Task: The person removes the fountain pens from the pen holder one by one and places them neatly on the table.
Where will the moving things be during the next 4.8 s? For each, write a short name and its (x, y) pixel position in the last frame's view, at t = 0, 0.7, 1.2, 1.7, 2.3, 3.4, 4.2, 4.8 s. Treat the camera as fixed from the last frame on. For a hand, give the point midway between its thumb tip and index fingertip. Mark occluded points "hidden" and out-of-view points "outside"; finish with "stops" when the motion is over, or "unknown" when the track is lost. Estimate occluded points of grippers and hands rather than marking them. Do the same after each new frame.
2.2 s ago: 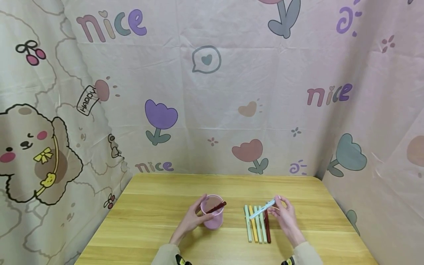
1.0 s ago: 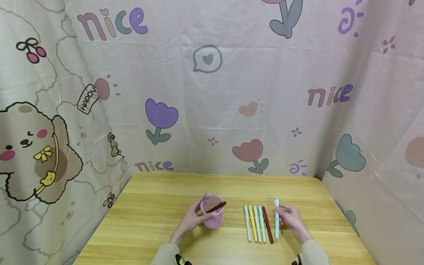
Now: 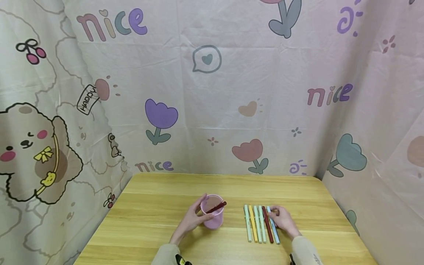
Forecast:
right hand: (267, 214) (267, 214) (267, 215) (267, 215) (267, 214) (269, 210) (259, 205) (240, 205)

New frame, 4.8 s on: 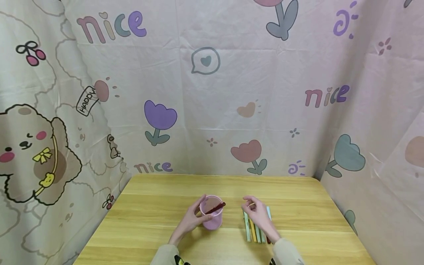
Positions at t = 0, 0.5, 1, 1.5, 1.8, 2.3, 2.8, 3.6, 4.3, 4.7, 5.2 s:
dark red fountain pen: (214, 210) (214, 210) (214, 210) (214, 210) (215, 210) (218, 208) (224, 200) (240, 192) (269, 196) (273, 203) (280, 210)
right hand: (239, 205) (227, 205) (218, 207) (216, 208) (217, 208) (220, 203) (227, 196) (243, 190) (268, 186) (272, 191) (274, 202)

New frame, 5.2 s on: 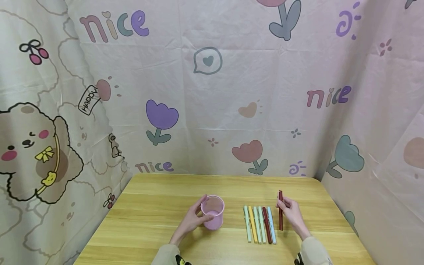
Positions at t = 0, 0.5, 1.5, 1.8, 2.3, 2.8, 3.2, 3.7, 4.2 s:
dark red fountain pen: (281, 211) (282, 218) (280, 225) stops
right hand: (275, 202) (276, 211) (273, 219) stops

